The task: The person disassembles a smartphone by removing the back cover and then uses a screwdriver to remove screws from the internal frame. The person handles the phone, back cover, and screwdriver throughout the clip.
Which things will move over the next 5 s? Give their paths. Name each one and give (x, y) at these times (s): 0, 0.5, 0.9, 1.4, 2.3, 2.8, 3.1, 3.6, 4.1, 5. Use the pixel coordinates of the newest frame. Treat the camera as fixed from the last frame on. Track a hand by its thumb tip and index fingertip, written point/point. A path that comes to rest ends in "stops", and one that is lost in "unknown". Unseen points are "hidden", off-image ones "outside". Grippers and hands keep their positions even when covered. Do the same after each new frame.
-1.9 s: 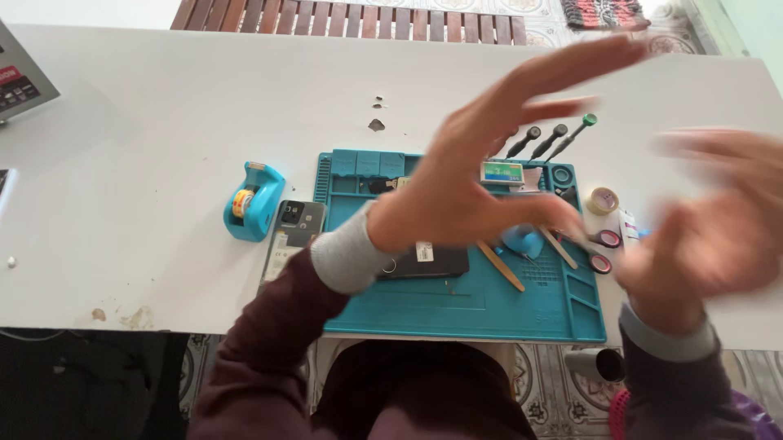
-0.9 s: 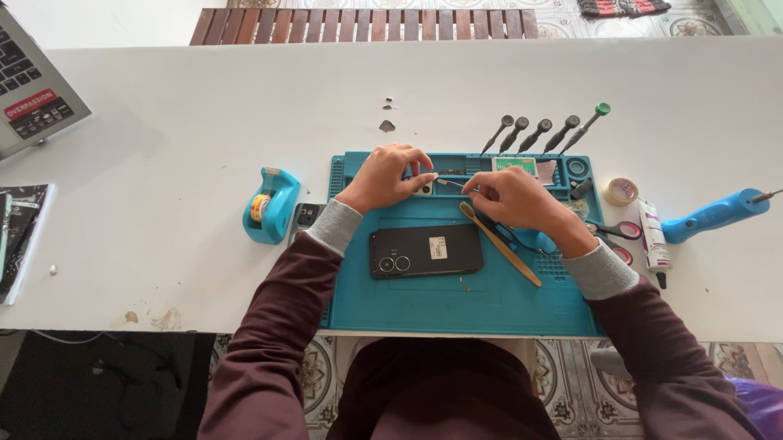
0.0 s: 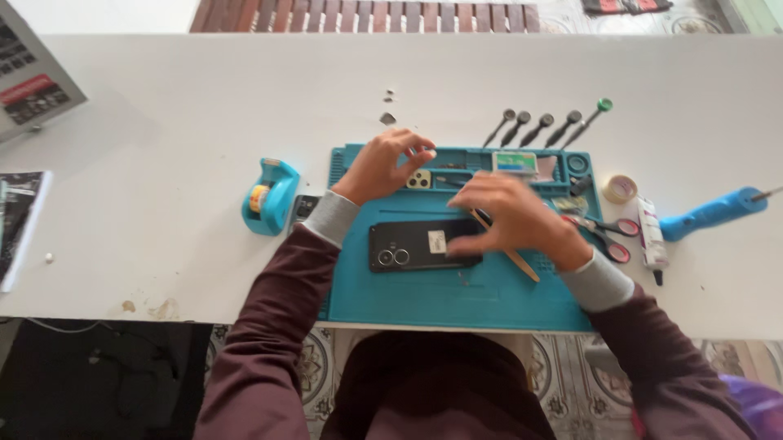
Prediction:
black phone body with exposed battery: (423, 247) (420, 249) (453, 225) (488, 153) (501, 146) (498, 147) (479, 157) (482, 157) (481, 155) (440, 173)
black phone back cover with white sticker: (423, 244) (422, 245) (450, 223) (491, 151) hidden hidden (477, 157) (478, 158) (481, 157) (500, 138)
phone display panel with orange flex cable: hidden hidden (432, 258) (460, 160) (439, 163) (421, 167) (416, 182) (396, 194) (374, 244) (378, 239)
left hand: (436, 156)/(436, 148) (437, 149)/(430, 150) (430, 136)/(428, 148) (410, 123)/(446, 124) (432, 141)/(434, 125) (388, 118)/(417, 107) (403, 121)/(422, 132) (403, 154)/(398, 149) (371, 210)/(348, 195) (412, 138)/(455, 151)
right hand: (455, 248)/(453, 208) (438, 274)/(426, 219) (461, 256)/(447, 203) (478, 181)/(482, 154) (517, 155)/(464, 161) (516, 156)/(461, 161) (468, 183)/(477, 154) (468, 181)/(481, 155) (471, 179)/(483, 152) (502, 161)/(484, 144)

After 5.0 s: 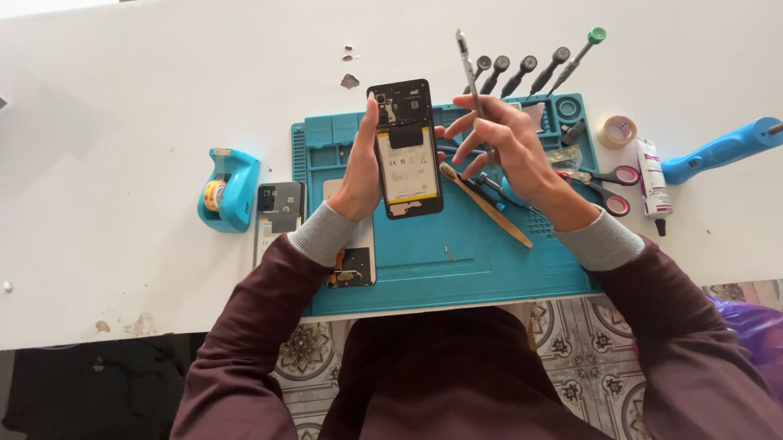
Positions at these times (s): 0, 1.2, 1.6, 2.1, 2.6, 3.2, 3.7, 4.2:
black phone body with exposed battery: (405, 149) (295, 99) (318, 109) (328, 109) (333, 112) (338, 115) stops
black phone back cover with white sticker: (475, 93) (387, 195) (364, 225) stops
tiny metal phone part: (449, 253) (449, 253) (449, 253) (449, 253) (449, 253) (467, 239) (484, 226) hidden
left hand: (372, 107)/(426, 114) (204, 87)/(277, 29) (233, 93)/(321, 64) (247, 89)/(332, 65) (257, 94)/(340, 69) (263, 91)/(345, 69) (262, 91)/(345, 64) (269, 91)/(349, 69)
right hand: (478, 124)/(458, 102) (412, 214)/(409, 153) (545, 209)/(542, 181) (532, 221)/(537, 194) (477, 219)/(490, 208) (456, 263)/(461, 258) (498, 225)/(497, 225) (579, 137)/(579, 134)

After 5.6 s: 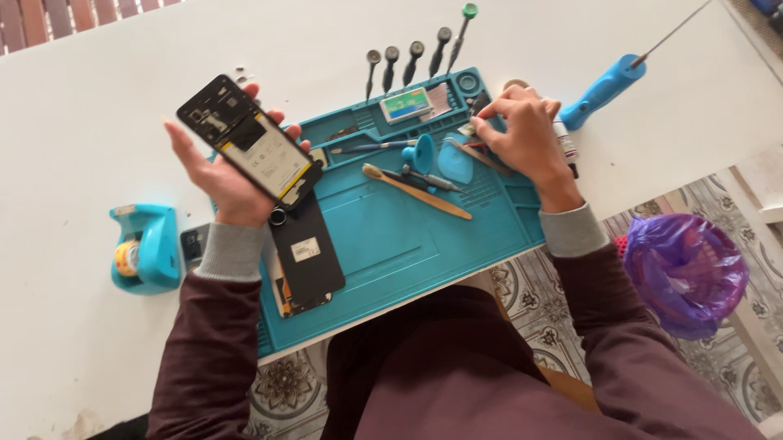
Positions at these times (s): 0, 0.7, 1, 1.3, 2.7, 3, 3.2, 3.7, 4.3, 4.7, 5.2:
left hand: (163, 133)/(251, 94) (174, 136)/(248, 98) (178, 137)/(246, 104) (179, 137)/(248, 106) (181, 135)/(252, 107) (181, 136)/(252, 105) (183, 135)/(254, 106) (179, 136)/(253, 105) (178, 130)/(258, 97) (185, 121)/(272, 93) (160, 125)/(268, 84)
right hand: (475, 124)/(481, 119) (475, 123)/(481, 123) (475, 123)/(481, 125) (478, 124)/(482, 123) outside outside unknown

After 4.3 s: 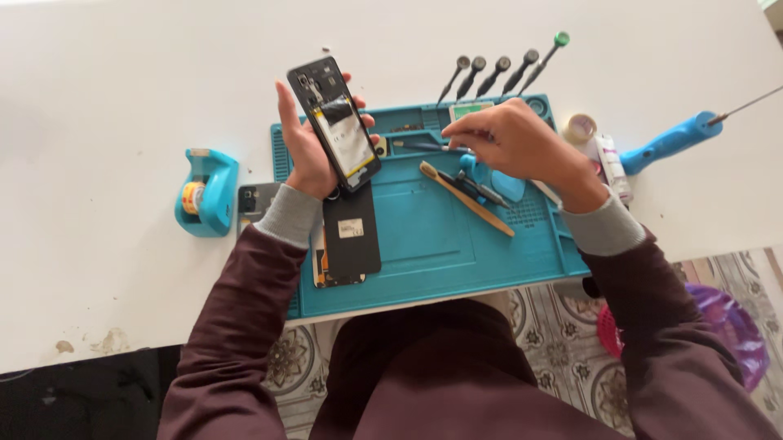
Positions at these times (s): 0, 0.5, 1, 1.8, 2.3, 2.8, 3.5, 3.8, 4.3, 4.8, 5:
black phone body with exposed battery: (335, 125) (341, 125) (340, 126) (351, 132) (351, 133) (351, 133) (355, 138) (356, 137) (350, 138) stops
dark gray precision screwdriver: (483, 191) (483, 191) (478, 193) (415, 163) (401, 184) (399, 189) (414, 193) stops
left hand: (275, 89)/(347, 76) (285, 81)/(363, 75) (264, 79)/(362, 66) (355, 142)/(369, 90) (354, 123)/(368, 91) (354, 122)/(368, 90) (360, 118)/(370, 94) (320, 100)/(370, 96) (313, 97)/(364, 99) stops
right hand: (454, 144)/(445, 137) (467, 140)/(481, 145) (491, 202)/(496, 189) (411, 167)/(414, 163) (404, 195)/(398, 175) (400, 200)/(397, 179) (400, 208)/(405, 192) (403, 208)/(403, 172) (402, 205)/(401, 161) stops

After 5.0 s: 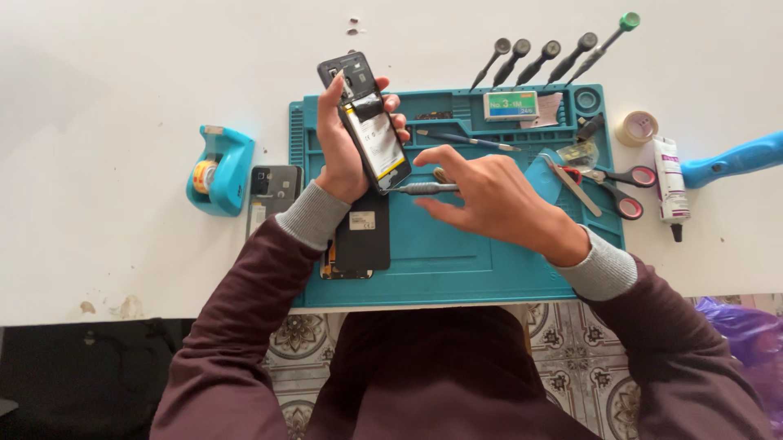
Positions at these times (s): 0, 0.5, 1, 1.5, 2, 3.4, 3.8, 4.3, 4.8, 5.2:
dark gray precision screwdriver: (431, 188) (429, 189) (479, 165) (440, 144) (446, 123) (491, 97) (437, 171) (424, 184) (425, 184) (441, 176)
bamboo toothbrush: (442, 176) (442, 176) (442, 176) (442, 176) (492, 208) (566, 95) (540, 109) stops
right hand: (416, 207)/(423, 159) (420, 208)/(419, 168) (459, 180)/(465, 169) (440, 186)/(468, 166) (450, 183)/(472, 163) (489, 120)/(512, 116) (437, 183)/(464, 172) (423, 197)/(439, 181) (422, 198)/(440, 182) (437, 189)/(453, 176)

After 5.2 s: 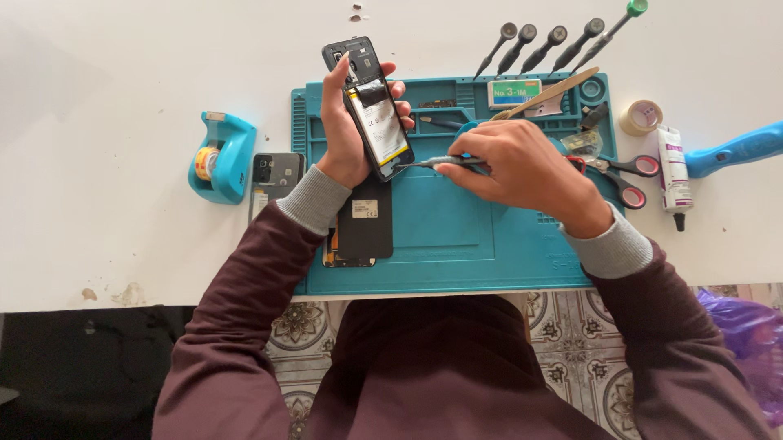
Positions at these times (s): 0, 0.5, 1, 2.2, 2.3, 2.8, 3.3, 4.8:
black phone body with exposed battery: (368, 109) (368, 108) (368, 108) (370, 108) (370, 107) (381, 110) (387, 116) (388, 140)
dark gray precision screwdriver: (445, 163) (452, 198) (461, 178) (472, 161) (474, 159) (481, 148) (470, 124) (473, 128)
left hand: (337, 63)/(393, 67) (338, 63)/(392, 67) (338, 64)/(393, 67) (340, 60)/(395, 67) (339, 60)/(394, 67) (330, 59)/(416, 69) (348, 60)/(420, 75) (390, 136)/(415, 72)
right hand: (442, 175)/(457, 163) (464, 208)/(424, 179) (481, 192)/(457, 165) (476, 172)/(493, 163) (478, 170)/(495, 162) (480, 161)/(499, 148) (465, 136)/(467, 102) (459, 133)/(463, 116)

